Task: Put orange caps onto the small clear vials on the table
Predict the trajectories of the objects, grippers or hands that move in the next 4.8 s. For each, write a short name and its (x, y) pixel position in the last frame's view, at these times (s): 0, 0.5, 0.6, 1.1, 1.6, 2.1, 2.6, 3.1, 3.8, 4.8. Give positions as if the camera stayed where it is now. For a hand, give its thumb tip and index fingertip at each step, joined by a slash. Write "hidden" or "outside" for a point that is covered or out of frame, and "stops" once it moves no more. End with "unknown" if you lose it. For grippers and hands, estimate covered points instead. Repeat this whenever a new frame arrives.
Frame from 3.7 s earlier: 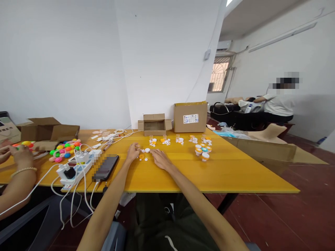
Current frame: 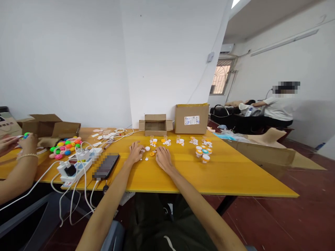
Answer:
orange cap: hidden hidden hidden hidden hidden hidden hidden (149, 154) (151, 155) (156, 156)
left hand: (141, 152)/(145, 151) (142, 152)/(148, 148) (142, 152)/(148, 150) (140, 152)/(146, 151) (141, 152)/(146, 151) (141, 150)/(145, 149) (142, 149)/(146, 149) (150, 154)/(151, 153) (152, 156)/(152, 155) (156, 158)/(156, 155)
right hand: (158, 153)/(154, 153) (152, 154)/(149, 153) (152, 154)/(150, 153) (150, 155)/(146, 152) (149, 156)/(146, 154) (146, 160)/(142, 159) (147, 158)/(146, 160) (159, 156)/(158, 158) (156, 159)/(155, 158) (159, 154)/(155, 154)

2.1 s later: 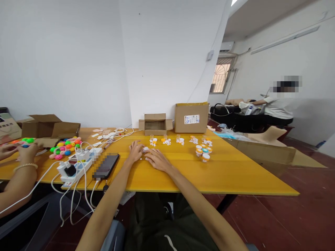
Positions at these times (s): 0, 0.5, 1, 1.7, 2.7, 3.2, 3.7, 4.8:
orange cap: hidden hidden (149, 154) (151, 154) (156, 155) (156, 156) stops
left hand: (141, 150)/(145, 148) (142, 148)/(146, 148) (150, 153)/(151, 153) (152, 156)/(152, 155) (156, 157)/(157, 154) (156, 159)/(158, 156) (156, 159)/(157, 156) (137, 149)/(144, 146)
right hand: (146, 160)/(143, 159) (147, 158)/(146, 160) (159, 156)/(158, 157) (156, 159)/(155, 157) (159, 153)/(155, 153) (159, 154)/(155, 155) (156, 156)/(154, 157) (155, 157)/(153, 158)

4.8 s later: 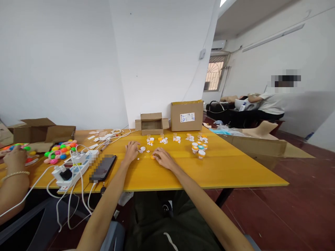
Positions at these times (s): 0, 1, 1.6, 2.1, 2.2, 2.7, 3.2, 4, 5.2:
left hand: (135, 149)/(141, 146) (137, 148)/(137, 145) (134, 146)/(134, 145) (135, 152)/(134, 152) (134, 152)/(134, 153) (134, 152)/(137, 152) (134, 153)/(138, 154) (138, 153)/(141, 153) (139, 154)/(141, 154)
right hand: (153, 157)/(151, 158) (144, 153)/(142, 154) (137, 160)/(137, 161) (140, 157)/(140, 159) (140, 157)/(139, 158) (155, 152)/(154, 154) stops

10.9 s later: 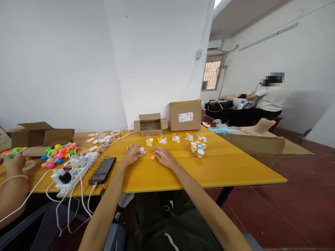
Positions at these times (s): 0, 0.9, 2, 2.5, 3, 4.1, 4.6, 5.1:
left hand: (140, 156)/(142, 156) (141, 156)/(143, 156) (142, 156)/(143, 157) (142, 157)/(143, 157) (147, 153)/(147, 155) (151, 156)/(151, 158) stops

